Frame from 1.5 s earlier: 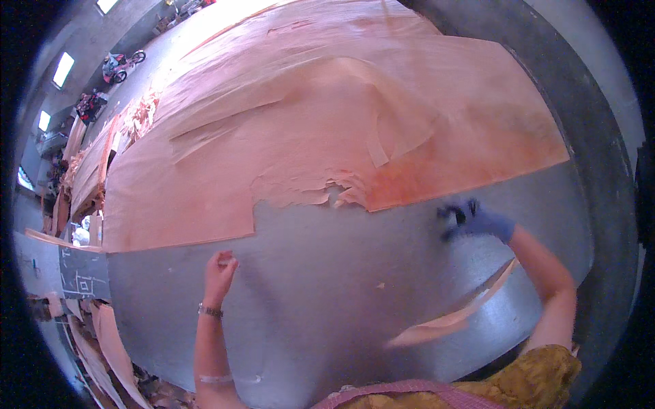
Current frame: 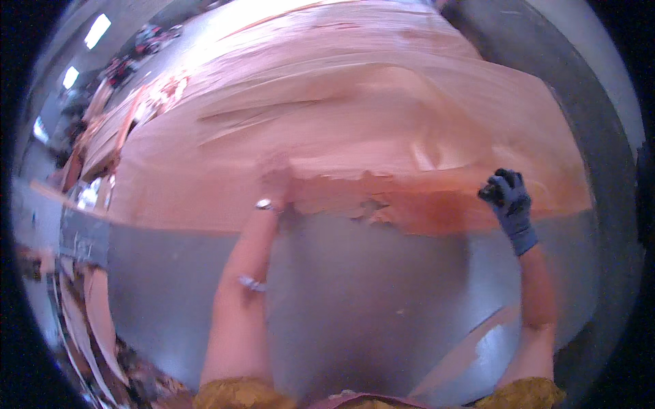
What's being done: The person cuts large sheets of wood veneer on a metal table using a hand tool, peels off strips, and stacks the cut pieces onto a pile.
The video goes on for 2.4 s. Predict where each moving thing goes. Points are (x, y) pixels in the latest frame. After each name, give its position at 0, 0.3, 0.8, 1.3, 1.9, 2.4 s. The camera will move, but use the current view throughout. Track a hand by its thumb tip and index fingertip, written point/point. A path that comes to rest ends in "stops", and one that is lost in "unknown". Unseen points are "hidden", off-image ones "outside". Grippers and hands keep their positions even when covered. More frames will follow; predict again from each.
large wood veneer sheet: (343, 128) (408, 139) (411, 141) (402, 137) (409, 140) (410, 140)
small utility knife: (489, 191) (524, 232) (519, 230) (514, 201) (525, 205) (525, 203)
left hand: (286, 168)/(281, 152) (284, 159)/(282, 154) (280, 150)/(279, 150) (283, 152)/(280, 152) (279, 161)/(278, 161) (281, 164)/(279, 162)
right hand: (489, 190)/(497, 182) (526, 211)/(524, 213) (522, 205)/(516, 211) (512, 194)/(526, 207) (542, 184)/(528, 187) (533, 178)/(527, 190)

